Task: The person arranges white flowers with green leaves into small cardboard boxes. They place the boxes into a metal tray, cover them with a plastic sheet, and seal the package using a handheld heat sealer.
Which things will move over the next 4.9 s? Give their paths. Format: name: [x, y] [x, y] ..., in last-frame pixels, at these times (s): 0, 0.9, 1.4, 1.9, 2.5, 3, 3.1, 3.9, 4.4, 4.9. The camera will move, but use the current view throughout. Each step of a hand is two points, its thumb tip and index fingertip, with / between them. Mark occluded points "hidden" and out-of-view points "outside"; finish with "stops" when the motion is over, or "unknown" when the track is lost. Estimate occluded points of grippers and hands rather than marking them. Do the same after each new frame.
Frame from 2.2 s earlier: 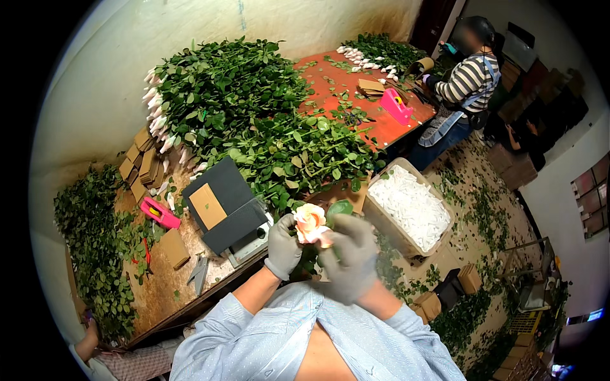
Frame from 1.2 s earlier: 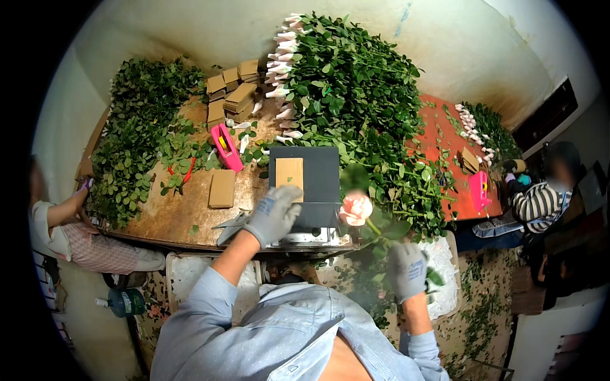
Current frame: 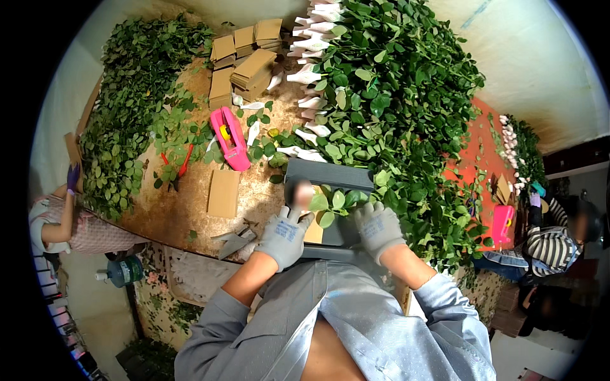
peach rose with leafy stem: [351, 200] [310, 231] [304, 234] [309, 230] [345, 236] [340, 236] [335, 236] hidden hidden [311, 239]
peach rose with leafy stem: hidden hidden hidden hidden hidden [378, 147] [390, 132] [402, 237] [400, 211] [356, 214]
white net bud sleeve: hidden hidden hidden hidden hidden hidden hidden [317, 219] [314, 217] [305, 213]
left hand: [298, 238]/[310, 219] [284, 241]/[288, 238] [270, 246]/[271, 245] [304, 254]/[306, 247] [295, 254]/[301, 243] [290, 248]/[297, 242] [286, 245]/[294, 240] [282, 235]/[290, 227] [291, 238]/[290, 229] [296, 253]/[303, 242]
right hand: [362, 224]/[362, 218] [322, 235]/[315, 226] [318, 245]/[309, 237] [312, 239]/[308, 235] [347, 132]/[346, 125] [368, 139]/[367, 137] [372, 125]/[372, 123] [374, 239]/[377, 232] [366, 215]/[368, 215] [360, 240]/[355, 224]

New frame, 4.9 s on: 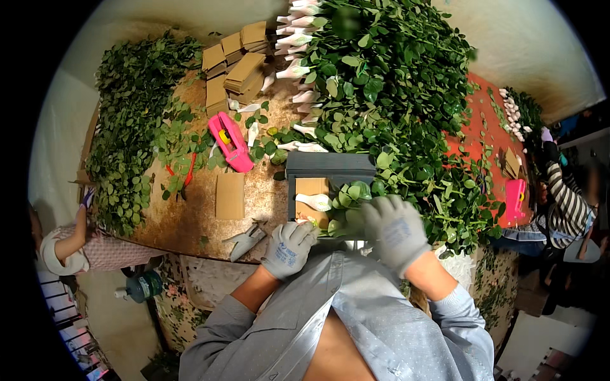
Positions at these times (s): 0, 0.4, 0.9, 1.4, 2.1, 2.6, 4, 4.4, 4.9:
peach rose with leafy stem: [367, 198] [354, 208] [353, 216] [351, 217] [360, 209] [354, 213] [358, 208] [440, 196] [467, 233]
white net bud sleeve: [315, 202] [305, 208] [307, 213] [305, 214] [299, 206] [277, 188] [260, 199] stops
left hand: [310, 244]/[316, 233] [317, 241]/[322, 231] [298, 208]/[301, 196] [295, 197]/[296, 191] [296, 209]/[295, 197] [260, 193]/[256, 189] [317, 247]/[322, 230] [312, 240]/[317, 224] [312, 238]/[316, 221]
right hand: [373, 225]/[367, 208] [332, 216]/[327, 198] [328, 217]/[323, 205] [326, 217]/[319, 205] [316, 212]/[315, 204] [330, 213]/[321, 199] [359, 212]/[353, 195] [433, 195]/[434, 187] [453, 220]/[487, 218]

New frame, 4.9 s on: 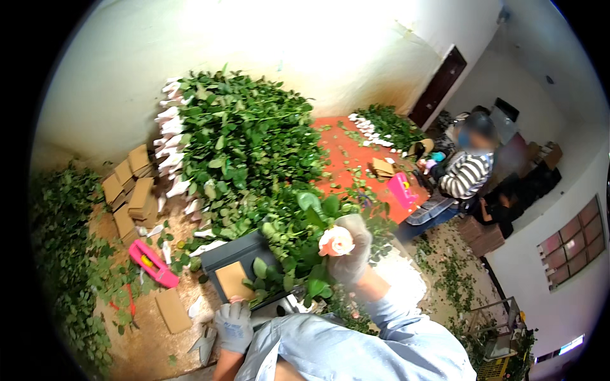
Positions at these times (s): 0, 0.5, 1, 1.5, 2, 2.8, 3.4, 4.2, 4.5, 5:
peach rose with leafy stem: [334, 242] [447, 145] [322, 152] [498, 221] [446, 313] hidden hidden hidden hidden hidden
peach rose with leafy stem: hidden hidden hidden hidden hidden [237, 119] [238, 107] [275, 273] [267, 271] [264, 281]
white net bud sleeve: hidden hidden hidden hidden hidden [171, 117] [171, 117] [234, 293] [236, 289] [236, 301]
right hand: [322, 241]/[337, 224] [451, 138]/[477, 130] [321, 160]/[312, 128] [515, 214]/[532, 205] [454, 301]/[465, 291] [219, 135]/[219, 124] [224, 113]/[221, 106] [286, 275]/[281, 270] [276, 279]/[269, 272] [253, 294]/[246, 290]

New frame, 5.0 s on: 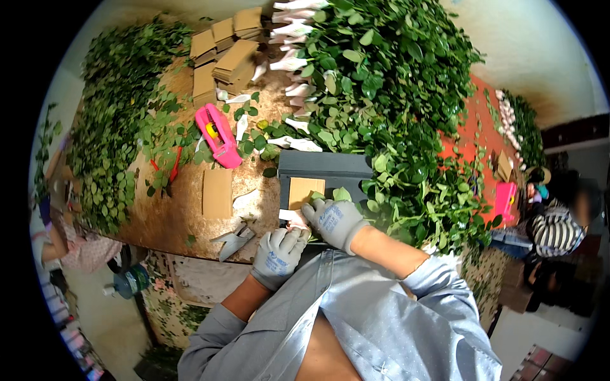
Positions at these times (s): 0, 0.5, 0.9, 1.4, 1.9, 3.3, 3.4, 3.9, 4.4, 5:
peach rose with leafy stem: hidden hidden hidden hidden hidden [446, 102] [441, 98] [366, 114] [378, 101] [602, 139]
white net bud sleeve: [294, 217] [292, 218] [267, 210] [262, 201] stops
white net bud sleeve: hidden hidden hidden hidden hidden [353, 101] [339, 92] hidden hidden hidden
left hand: [301, 248]/[306, 235] [282, 218]/[282, 211] [248, 211]/[247, 206] [304, 247]/[304, 231] [301, 247]/[302, 232] [300, 245]/[300, 234] [299, 245]/[299, 233] [295, 247]/[296, 236] [292, 248]/[295, 236] [302, 242]/[304, 231]
right hand: [317, 221]/[312, 211] [315, 221]/[307, 208] [317, 219]/[310, 208] [308, 219]/[306, 214] [331, 163]/[329, 152] [467, 105]/[464, 97] [467, 112]/[465, 102] [365, 107]/[362, 104] [375, 97]/[372, 95] unknown

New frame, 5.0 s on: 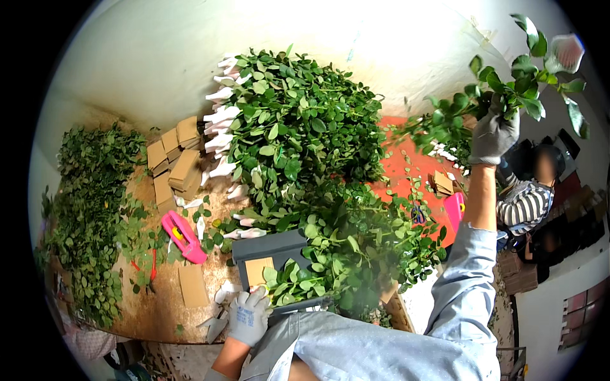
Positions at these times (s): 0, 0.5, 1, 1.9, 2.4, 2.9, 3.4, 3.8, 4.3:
peach rose with leafy stem: [496, 100] [319, 255] [305, 261] [293, 280] [293, 275] [294, 278] [283, 278] [272, 287] [272, 287]
white net bud sleeve: [565, 53] [392, 193] [251, 277] [254, 284] [256, 282] [210, 273] stops
left hand: [268, 313]/[267, 304] [266, 312]/[267, 301] [270, 313]/[269, 302] [244, 290]/[243, 278] [238, 287]/[240, 283] [264, 312]/[262, 294] [263, 308]/[263, 289] [263, 310]/[261, 291] [258, 315]/[255, 295]
right hand: [492, 104]/[493, 90] [328, 257]/[325, 247] [309, 265]/[301, 250] [272, 283]/[265, 274] [275, 282]/[266, 268] [275, 283]/[268, 274] [261, 281]/[262, 279] [261, 231]/[256, 221] [281, 184]/[281, 180]

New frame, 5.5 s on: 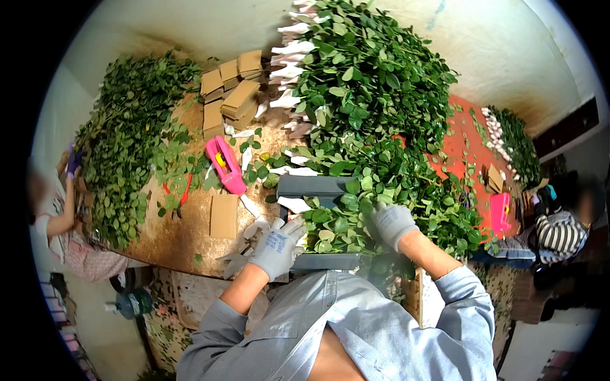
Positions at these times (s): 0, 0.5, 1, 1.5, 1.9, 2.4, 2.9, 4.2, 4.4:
peach rose with leafy stem: [362, 208] [342, 202] [336, 210] [333, 210] [333, 207] [332, 211] [340, 214] stops
leafy rose with white net sleeve: hidden hidden hidden hidden hidden hidden [359, 113] [348, 125] [349, 131]
white net bud sleeve: [294, 205] [291, 204] [294, 210] [297, 210] [269, 209] hidden hidden hidden hidden
left hand: [300, 250]/[303, 229] [300, 252]/[302, 235] [288, 230]/[293, 215] [280, 216]/[282, 210] [268, 218]/[262, 208] [300, 252]/[301, 223] [296, 256]/[296, 226] [292, 249]/[295, 220] [292, 246]/[296, 219]
right hand: [379, 220]/[377, 213] [313, 217]/[308, 203] [314, 216]/[305, 205] [315, 212]/[311, 204] [319, 213]/[314, 203] [311, 214]/[306, 205] [353, 114]/[350, 104] [358, 120]/[352, 113] [368, 128]/[360, 118]

